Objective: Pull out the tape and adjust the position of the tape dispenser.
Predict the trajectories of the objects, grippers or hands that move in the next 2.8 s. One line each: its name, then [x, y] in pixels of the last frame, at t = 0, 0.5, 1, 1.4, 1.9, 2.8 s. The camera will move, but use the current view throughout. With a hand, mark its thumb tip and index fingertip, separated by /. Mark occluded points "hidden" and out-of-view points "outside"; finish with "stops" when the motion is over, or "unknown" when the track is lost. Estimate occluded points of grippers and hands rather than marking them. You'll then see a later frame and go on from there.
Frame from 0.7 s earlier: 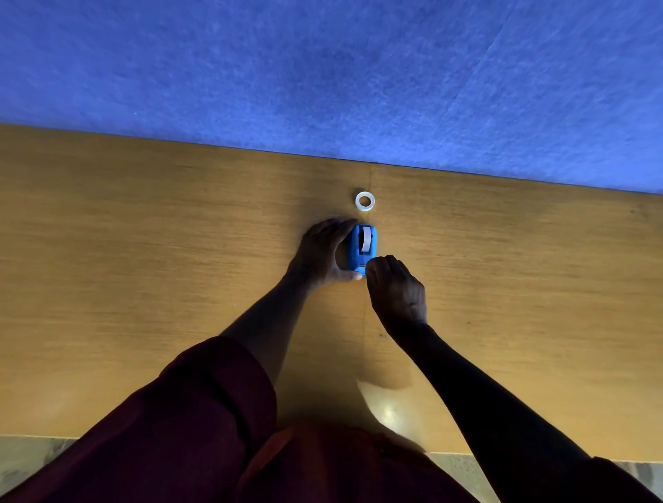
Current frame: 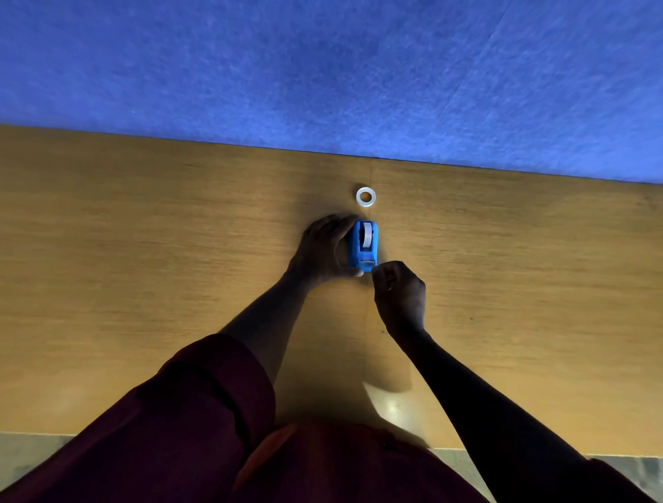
right hand: [377, 268]/[377, 279] [366, 254]/[361, 272] [366, 265]/[363, 269] [367, 268]/[363, 273] [369, 269]/[365, 274] [391, 269]/[392, 262]

